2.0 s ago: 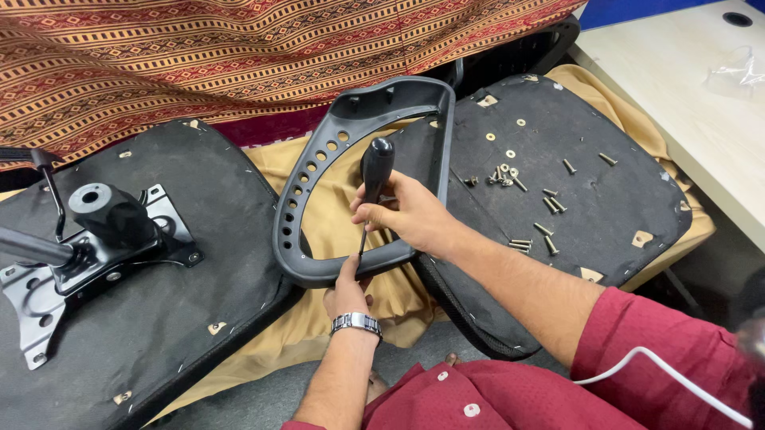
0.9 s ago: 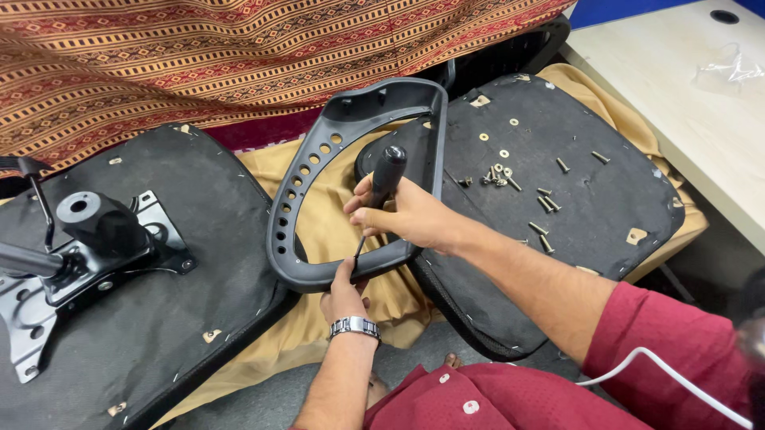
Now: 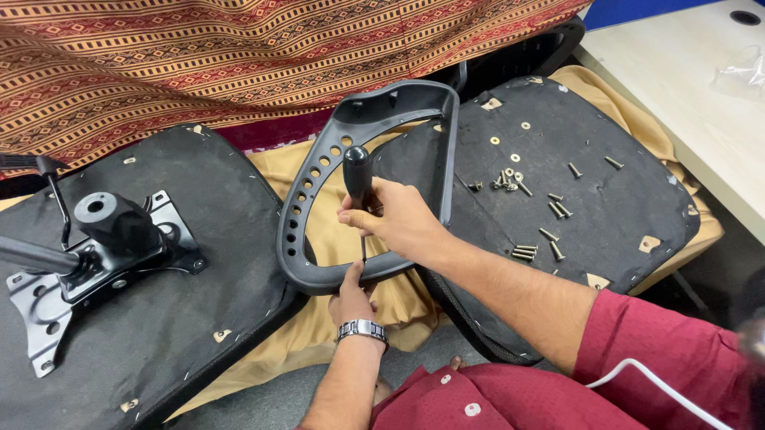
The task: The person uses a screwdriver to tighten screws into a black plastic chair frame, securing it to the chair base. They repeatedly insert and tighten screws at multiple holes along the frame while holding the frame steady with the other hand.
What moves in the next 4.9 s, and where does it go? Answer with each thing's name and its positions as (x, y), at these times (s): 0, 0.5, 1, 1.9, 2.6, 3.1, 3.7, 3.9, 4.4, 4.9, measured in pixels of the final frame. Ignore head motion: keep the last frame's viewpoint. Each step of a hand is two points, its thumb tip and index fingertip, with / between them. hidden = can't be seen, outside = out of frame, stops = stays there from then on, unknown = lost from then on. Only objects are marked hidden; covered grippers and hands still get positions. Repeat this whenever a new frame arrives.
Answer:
black-handled screwdriver: (360, 197) (361, 197) (379, 193) (373, 201) (364, 202) (367, 201) (362, 203) stops
left hand: (357, 262)/(356, 272) (358, 262)/(358, 269) (356, 260)/(358, 269) (373, 235)/(362, 231) (364, 241)/(366, 235) (368, 239)/(367, 235) (362, 238)/(370, 225) (368, 237)/(369, 231) stops
right hand: (344, 216)/(349, 210) (357, 220)/(354, 208) (357, 205)/(371, 188) (358, 220)/(356, 193) (355, 225)/(346, 203) (348, 220)/(341, 192) (358, 229)/(363, 210) (347, 225)/(350, 197) (346, 230)/(336, 208) (348, 226)/(343, 204)

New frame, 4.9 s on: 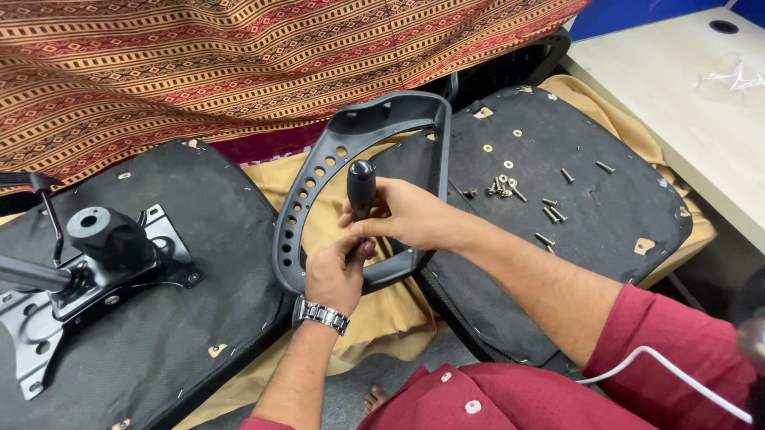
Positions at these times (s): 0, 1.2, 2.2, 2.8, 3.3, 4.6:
right hand: (350, 233)/(344, 210) (353, 235)/(368, 215) (346, 237)/(342, 204) (355, 235)/(359, 212) (355, 233)/(365, 206) (351, 233)/(358, 209)

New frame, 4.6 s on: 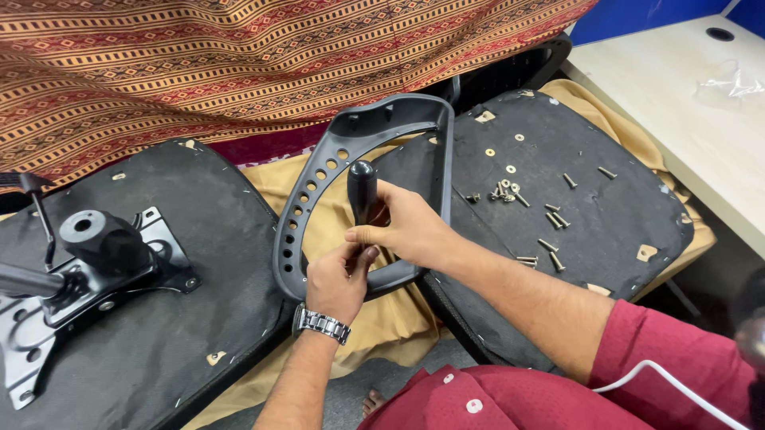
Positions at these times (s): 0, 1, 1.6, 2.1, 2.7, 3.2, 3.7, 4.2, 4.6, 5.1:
right hand: (351, 236)/(358, 212) (350, 237)/(339, 210) (348, 236)/(352, 216) (348, 237)/(356, 214) (344, 238)/(344, 210) (356, 239)/(349, 211) (349, 241)/(345, 203) (353, 240)/(341, 219) (353, 242)/(340, 219) (359, 247)/(367, 221)

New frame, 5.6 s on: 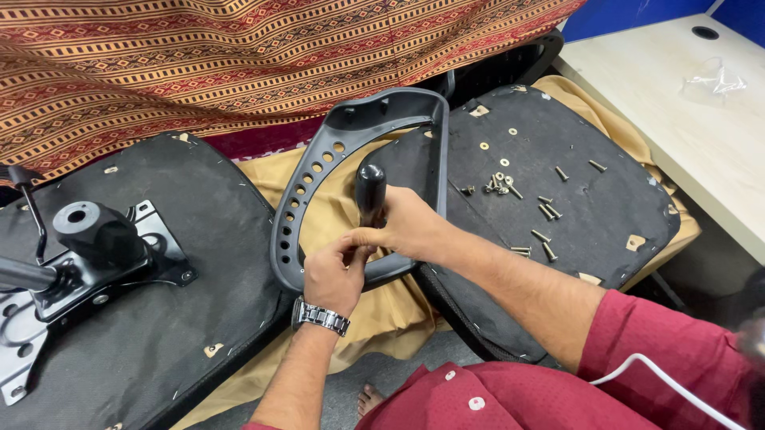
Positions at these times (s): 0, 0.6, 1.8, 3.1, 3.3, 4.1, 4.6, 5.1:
black-handled screwdriver: (368, 213) (362, 206) (364, 204) (379, 205) (383, 201) (377, 200) (371, 202) (381, 207)
right hand: (353, 238)/(360, 212) (350, 234)/(347, 216) (354, 220)/(365, 198) (364, 228)/(366, 212) (364, 219)/(368, 204) (370, 219)/(364, 202) (360, 222)/(353, 201) (368, 227)/(376, 205)

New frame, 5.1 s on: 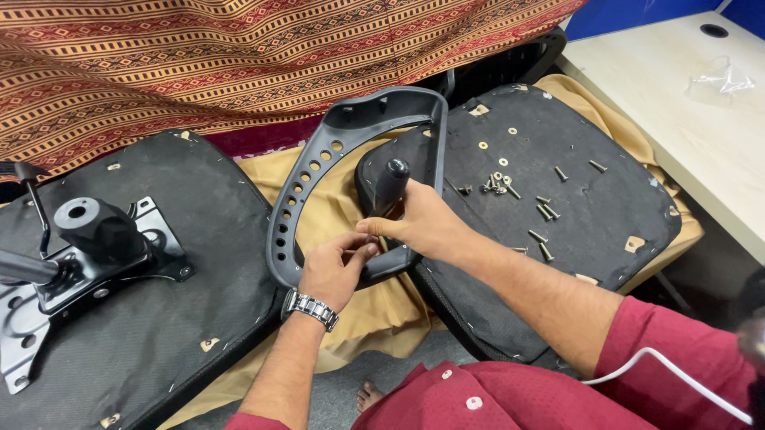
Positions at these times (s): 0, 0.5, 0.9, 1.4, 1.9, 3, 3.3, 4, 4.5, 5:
right hand: (368, 227)/(376, 205) (363, 225)/(355, 198) (365, 222)/(358, 200) (372, 221)/(373, 202) (360, 227)/(360, 193) (360, 229)/(372, 213) (362, 233)/(370, 214) (361, 235)/(358, 219) (358, 229)/(367, 207) (358, 237)/(358, 207)

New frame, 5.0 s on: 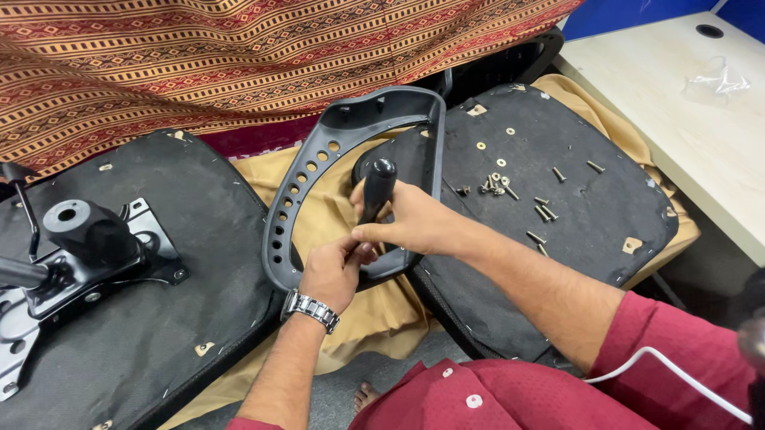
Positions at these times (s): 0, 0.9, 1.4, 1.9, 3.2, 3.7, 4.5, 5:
black-handled screwdriver: (373, 207) (370, 208) (367, 202) (369, 208) (452, 223) (482, 188) (431, 150) (454, 202)
black plastic armrest frame with holes: (310, 170) (310, 170) (310, 170) (310, 170) (310, 167) (323, 170) (297, 243) (316, 265)
left hand: (368, 243)/(371, 245) (368, 243)/(370, 240) (368, 245)/(367, 244) (363, 242)/(369, 243) (284, 241)/(272, 231) (311, 236)/(303, 232) (355, 269)/(353, 268) (402, 260)/(406, 266)
right hand: (357, 236)/(358, 207) (357, 235)/(353, 222) (356, 229)/(359, 198) (355, 235)/(362, 215) (415, 211)/(432, 214) (455, 185)/(454, 182) (409, 158)/(416, 109) (446, 214)/(438, 185)

